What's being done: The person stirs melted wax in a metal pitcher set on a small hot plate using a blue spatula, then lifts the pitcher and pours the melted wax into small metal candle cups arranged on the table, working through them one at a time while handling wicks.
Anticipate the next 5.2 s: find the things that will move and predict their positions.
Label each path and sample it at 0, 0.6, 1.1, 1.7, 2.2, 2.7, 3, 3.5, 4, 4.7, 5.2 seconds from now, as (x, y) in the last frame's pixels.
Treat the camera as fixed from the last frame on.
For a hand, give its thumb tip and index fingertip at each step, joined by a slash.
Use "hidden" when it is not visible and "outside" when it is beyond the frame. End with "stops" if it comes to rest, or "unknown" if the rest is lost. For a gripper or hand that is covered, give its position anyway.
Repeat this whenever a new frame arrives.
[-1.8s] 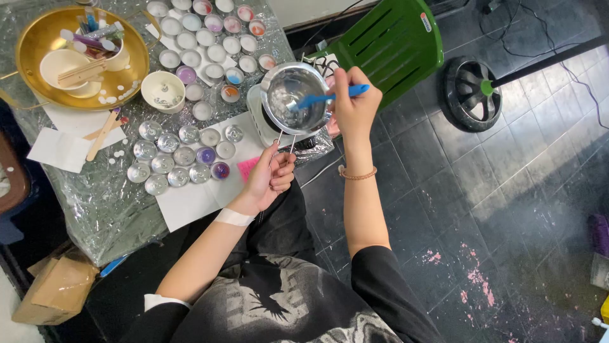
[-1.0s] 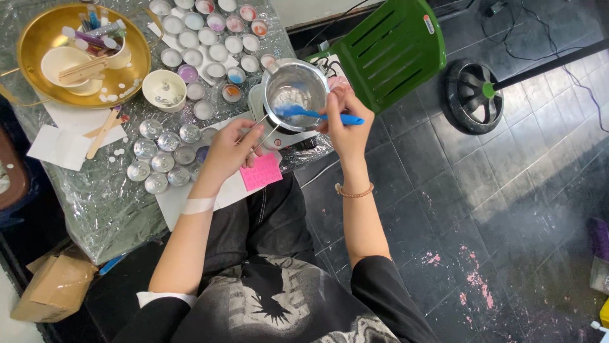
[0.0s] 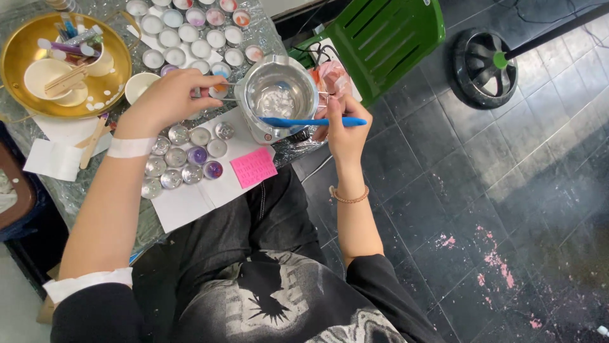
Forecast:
metal melting pitcher: (278, 95) (274, 96) (274, 94) (275, 92) (276, 92) (279, 89) (282, 88) (283, 84) (283, 85) (287, 91) (288, 87)
blue spatula: (312, 122) (293, 115) (288, 118) (301, 112) (298, 103) (302, 102) (297, 106) (301, 102) (303, 98) (319, 77) (326, 81)
left hand: (219, 108)/(225, 84) (213, 103)/(220, 79) (216, 106)/(223, 82) (218, 108)/(222, 84) (219, 109)/(223, 85) (226, 114)/(228, 89) (229, 119)/(231, 93) (233, 122)/(231, 97) (235, 125)/(233, 100) (271, 150)/(274, 144) (292, 145)/(299, 150)
right hand: (334, 98)/(331, 118) (317, 108)/(302, 118) (312, 114)/(293, 120) (347, 104)/(317, 114) (332, 89)/(308, 102) (329, 91)/(309, 102) (322, 98)/(303, 107) (330, 93)/(309, 102) (321, 89)/(310, 100) (325, 70)/(328, 67) (334, 76)/(334, 76)

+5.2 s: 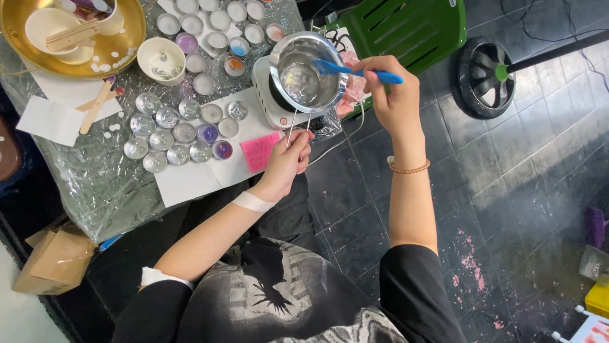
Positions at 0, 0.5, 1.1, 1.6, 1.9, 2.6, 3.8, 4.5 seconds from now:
blue spatula: (357, 72) (344, 58) (330, 56) (345, 63) (348, 70) (336, 52) (352, 72) (355, 95)
left hand: (305, 134)/(311, 141) (305, 131)/(311, 144) (311, 128)/(320, 142) (312, 129)/(318, 142) (312, 130)/(319, 144) (309, 132)/(314, 148) (314, 133)/(317, 147) (302, 141)/(305, 153)
right hand: (366, 69)/(365, 68) (355, 56)/(353, 57) (326, 41)/(331, 45) (356, 27)/(352, 45) (359, 34)/(352, 53) (341, 39)/(345, 44) (360, 46)/(364, 61) (386, 76)/(381, 91)

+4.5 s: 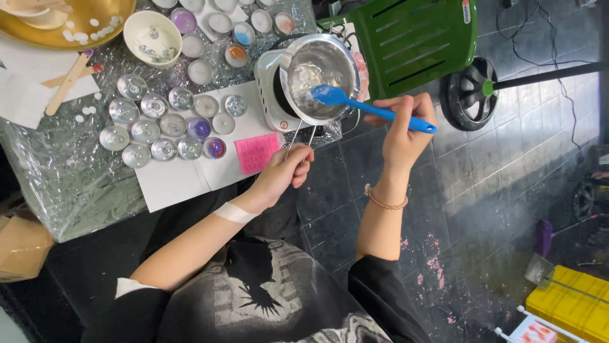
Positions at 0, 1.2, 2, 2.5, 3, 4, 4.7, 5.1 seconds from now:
metal melting pitcher: (319, 79) (317, 79) (318, 74) (306, 69) stops
blue spatula: (372, 110) (353, 102) (334, 103) (355, 92) (321, 94) (357, 66) (358, 63) (365, 63)
left hand: (307, 149)/(309, 162) (281, 128)/(297, 158) (278, 127)/(292, 155) (278, 127)/(294, 154) (278, 129)/(297, 155) (278, 128)/(292, 157) stops
right hand: (409, 97)/(400, 109) (349, 123)/(353, 117) (329, 133)/(331, 124) (351, 125)/(356, 115) (312, 123)/(320, 117) (357, 71)/(358, 71) (361, 34)/(362, 61) (389, 0)/(372, 56)

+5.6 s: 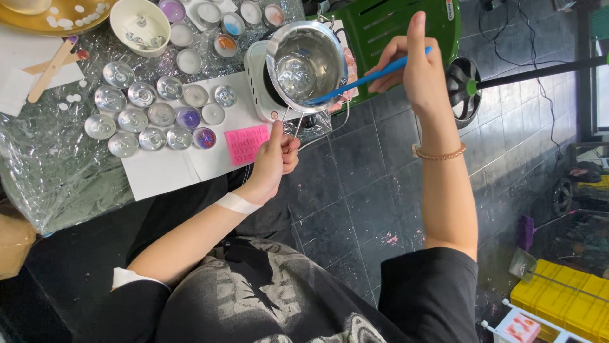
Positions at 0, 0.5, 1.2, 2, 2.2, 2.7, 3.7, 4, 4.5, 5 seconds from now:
metal melting pitcher: (305, 67) (300, 65) (305, 71) (305, 69) (307, 74) (308, 74) (311, 77) stops
blue spatula: (367, 78) (330, 96) (324, 105) (347, 108) (341, 106) (360, 105) (352, 95) (354, 93) (349, 99) (351, 99)
left hand: (277, 122)/(290, 150) (270, 120)/(281, 152) (270, 122)/(278, 154) (269, 122)/(275, 154) (271, 123)/(275, 156) (270, 124)/(275, 155) (276, 126)/(278, 158) stops
right hand: (424, 17)/(385, 69) (393, 89)/(346, 97) (362, 137)/(322, 133) (375, 126)/(342, 134) (369, 125)/(333, 134) (373, 124)/(349, 132) (380, 85)/(355, 106) (383, 80)/(359, 102) (386, 85)/(359, 107) (396, 80)/(363, 106)

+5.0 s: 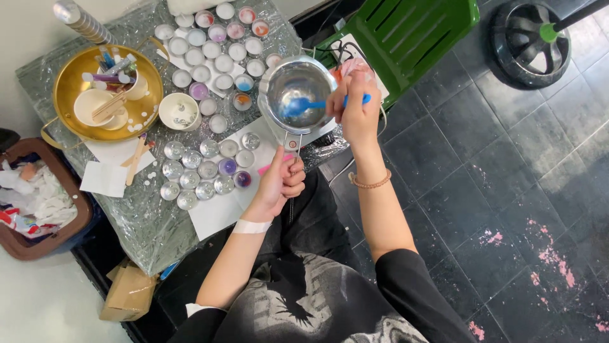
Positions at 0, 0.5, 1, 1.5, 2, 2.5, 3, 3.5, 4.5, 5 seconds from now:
blue spatula: (326, 104) (325, 98) (324, 100) (324, 99) (323, 104) (325, 105) (326, 106) (328, 107) (337, 97) (348, 97)
right hand: (361, 72)/(344, 105) (354, 65)/(337, 101) (356, 69)/(335, 105) (353, 68)/(338, 102) (345, 81)/(336, 106) (345, 75)/(337, 107) (354, 75)/(340, 105) (360, 68)/(342, 101) (375, 59)/(356, 96) (391, 54)/(365, 93)

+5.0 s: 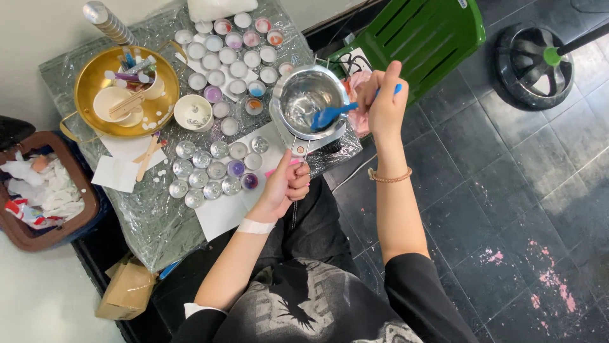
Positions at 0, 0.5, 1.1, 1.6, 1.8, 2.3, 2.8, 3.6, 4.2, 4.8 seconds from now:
blue spatula: (356, 105) (351, 102) (347, 104) (338, 101) (345, 106) (340, 111) (341, 126) (329, 121) (327, 113) (327, 121)
left hand: (288, 149)/(295, 175) (288, 149)/(296, 175) (289, 149)/(297, 175) (287, 149)/(297, 174) (287, 149)/(297, 174) (288, 148)/(297, 175) (291, 158)/(279, 135) stops
right hand: (398, 66)/(373, 102) (391, 66)/(368, 102) (388, 67)/(364, 100) (378, 68)/(357, 100) (392, 72)/(364, 107) (380, 81)/(360, 109) (350, 114)/(354, 123) (332, 105)/(342, 119) (327, 97)/(337, 111) (328, 99)/(339, 118)

